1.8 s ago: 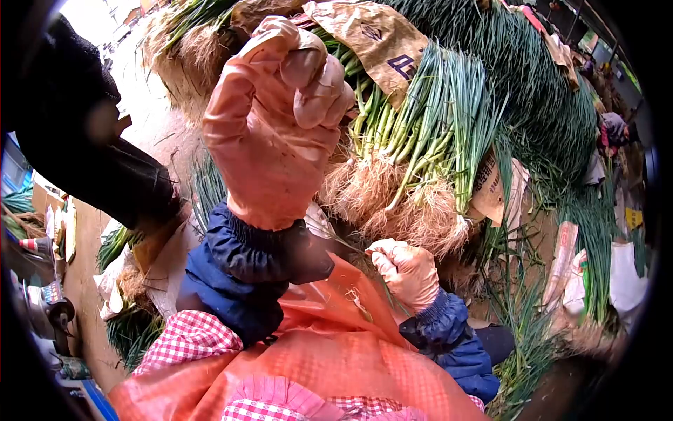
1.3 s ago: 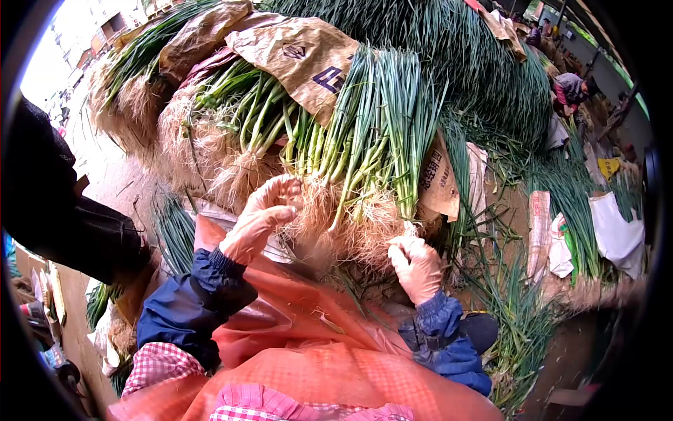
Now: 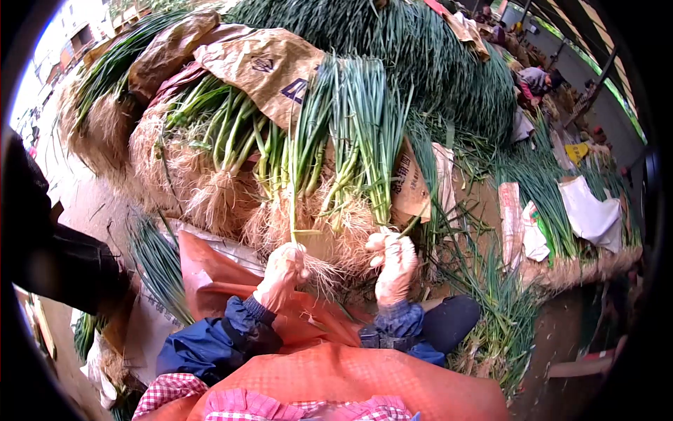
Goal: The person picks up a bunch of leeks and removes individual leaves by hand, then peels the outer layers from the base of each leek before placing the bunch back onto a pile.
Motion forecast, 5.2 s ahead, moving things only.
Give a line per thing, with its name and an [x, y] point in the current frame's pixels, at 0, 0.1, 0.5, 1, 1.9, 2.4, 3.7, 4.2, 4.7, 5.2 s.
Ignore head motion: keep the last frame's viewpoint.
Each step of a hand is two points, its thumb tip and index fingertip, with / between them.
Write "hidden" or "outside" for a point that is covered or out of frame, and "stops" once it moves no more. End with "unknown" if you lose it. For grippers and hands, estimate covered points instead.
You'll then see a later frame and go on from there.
bunch of green leeks with roots: [294, 179] [304, 182] [303, 181] [297, 171] [285, 173] [309, 200] [315, 214] [317, 213] [298, 201] [248, 189]
left hand: [299, 246]/[302, 253] [311, 249]/[318, 256] [318, 243]/[323, 251] [307, 234]/[308, 232] [281, 244]/[282, 244] [323, 264]/[322, 256] [332, 269]/[331, 259] [336, 281]/[333, 259] [308, 263]/[314, 261] [245, 262]/[263, 234]
right hand: [391, 239]/[383, 238] [409, 230]/[401, 228] [367, 240]/[358, 243] [396, 273]/[398, 264] [333, 199]/[341, 197] [317, 251]/[323, 246] [364, 268]/[359, 267] [343, 251]/[346, 256] [351, 263]/[353, 239] [319, 251]/[335, 246]

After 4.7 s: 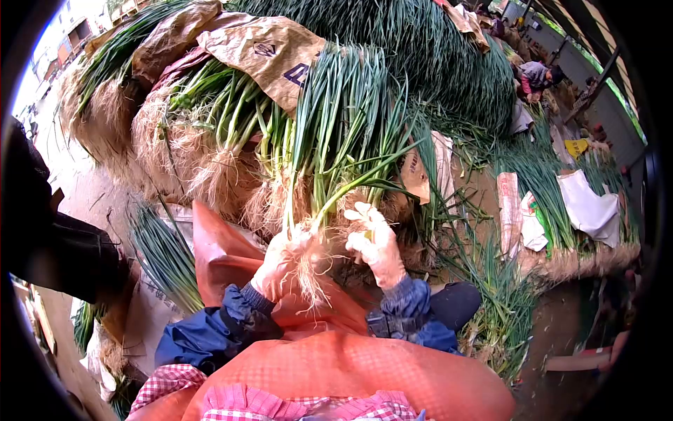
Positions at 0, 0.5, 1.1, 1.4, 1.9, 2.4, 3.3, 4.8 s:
bunch of green leeks with roots: [300, 179] [252, 164] [289, 193] [293, 195] [297, 185] [301, 193] [303, 187] [293, 184]
left hand: [310, 235]/[316, 234] [249, 224]/[268, 199] [321, 252]/[314, 235] [319, 244]/[318, 237] [314, 236]/[311, 230] [318, 246]/[315, 233] [320, 251]/[313, 224] [308, 235]/[301, 216]
right hand: [352, 235]/[354, 213] [320, 228]/[336, 223] [338, 199]/[334, 198] [349, 203]/[345, 198] [326, 234]/[325, 229] [323, 216]/[328, 220] [332, 180]/[333, 179] [306, 231]/[304, 229]

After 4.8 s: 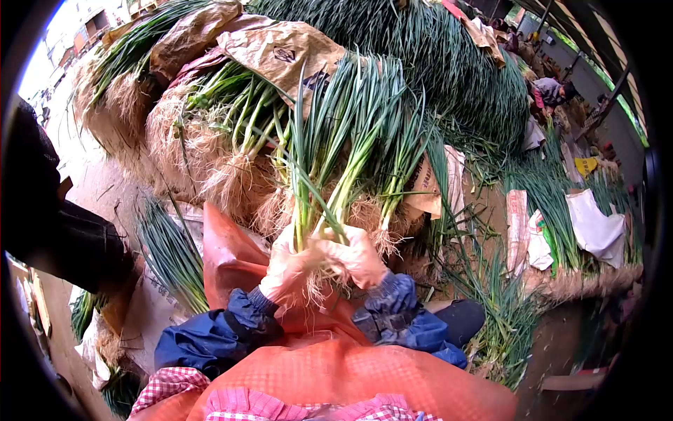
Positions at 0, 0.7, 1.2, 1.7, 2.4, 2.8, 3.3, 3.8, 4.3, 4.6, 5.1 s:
bunch of green leeks with roots: [310, 195] [312, 200] [316, 192] [354, 179] [368, 186] [344, 186] [343, 182] [335, 186] [357, 190] [351, 177] [296, 158]
left hand: [322, 246]/[316, 226] [330, 259]/[327, 245] [322, 245]/[331, 241] [365, 234]/[363, 229] [371, 245]/[376, 234] [355, 248]/[357, 241] [340, 242]/[347, 241] [347, 255]/[344, 250] [356, 255]/[364, 240] [354, 240]/[351, 234] [317, 209]/[313, 203]
right hand: [321, 243]/[319, 240] [326, 220]/[325, 220] [471, 269]/[469, 264] [391, 195]/[394, 199] [403, 214]/[397, 219] [361, 199]/[357, 198] [366, 208]/[362, 208] [363, 227]/[364, 236] [388, 217]/[391, 216] [409, 200]/[408, 202] [359, 189]/[370, 187]

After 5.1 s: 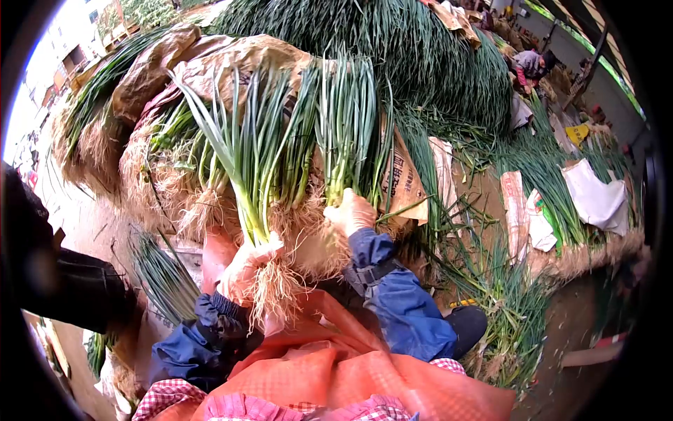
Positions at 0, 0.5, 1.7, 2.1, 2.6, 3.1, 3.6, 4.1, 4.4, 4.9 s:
bunch of green leeks with roots: [250, 195] [243, 205] [300, 218] [296, 222] [301, 225] [291, 226] [280, 217] [212, 204] [216, 200] [276, 212]
left hand: [279, 245]/[276, 237] [278, 265]/[276, 249] [325, 286]/[322, 278] [327, 278]/[329, 272] [325, 288]/[329, 278] [313, 291]/[319, 285] [292, 283]/[301, 273] [232, 260]/[242, 237] [230, 247]/[233, 231] [302, 274]/[298, 267]
right hand: [331, 209]/[344, 204] [320, 205]/[322, 208] [338, 249]/[340, 250] [344, 259]/[339, 254] [358, 226]/[355, 225] [315, 248]/[318, 253] [303, 268]/[296, 271] [344, 195]/[338, 195] [303, 199]/[304, 195] [316, 243]/[319, 250]

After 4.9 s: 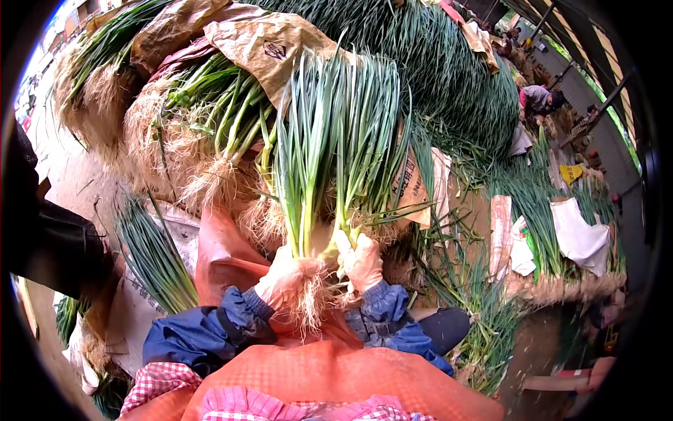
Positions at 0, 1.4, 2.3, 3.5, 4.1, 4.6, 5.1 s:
bunch of green leeks with roots: [302, 195] [278, 186] [297, 206] [289, 200] [254, 186] [280, 192] [301, 201]
left hand: [320, 262]/[316, 254] [294, 244]/[299, 231] [304, 273]/[306, 258] [297, 270]/[301, 263] [268, 260]/[272, 234] [295, 267]/[294, 251] [312, 268]/[316, 252]
right hand: [337, 232]/[336, 240] [323, 203]/[327, 203] [344, 224]/[342, 232] [329, 243]/[325, 244] [314, 182]/[319, 182] [328, 232]/[330, 231] [345, 229]/[337, 234]

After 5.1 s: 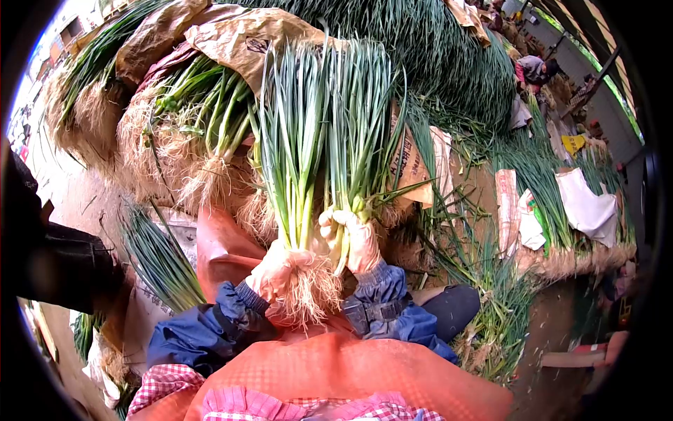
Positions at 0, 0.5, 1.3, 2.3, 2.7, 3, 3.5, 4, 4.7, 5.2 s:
bunch of green leeks with roots: [293, 189] [280, 191] [287, 192] [258, 189] [251, 179] [260, 173] [277, 188] [327, 210] [312, 205] [303, 200]
handful of unpeeled leeks: hidden hidden hidden [334, 166] [395, 168] [358, 147] [497, 230] [415, 243] [381, 186] [381, 186]
left hand: [311, 256]/[314, 240] [287, 266]/[296, 245] [295, 268]/[304, 244] [257, 262]/[272, 232] [267, 247]/[281, 218] [275, 252]/[281, 232] [293, 252]/[296, 240] [342, 272]/[355, 262] [319, 266]/[329, 255] [314, 271]/[318, 257]
right hand: [340, 213]/[333, 219] [323, 225]/[324, 225] [344, 224]/[336, 223] [311, 198]/[314, 195] [379, 187]/[380, 183] [344, 181]/[347, 180] [478, 263]/[481, 255] [400, 278]/[392, 268] [493, 290]/[488, 289] [366, 232]/[363, 232]

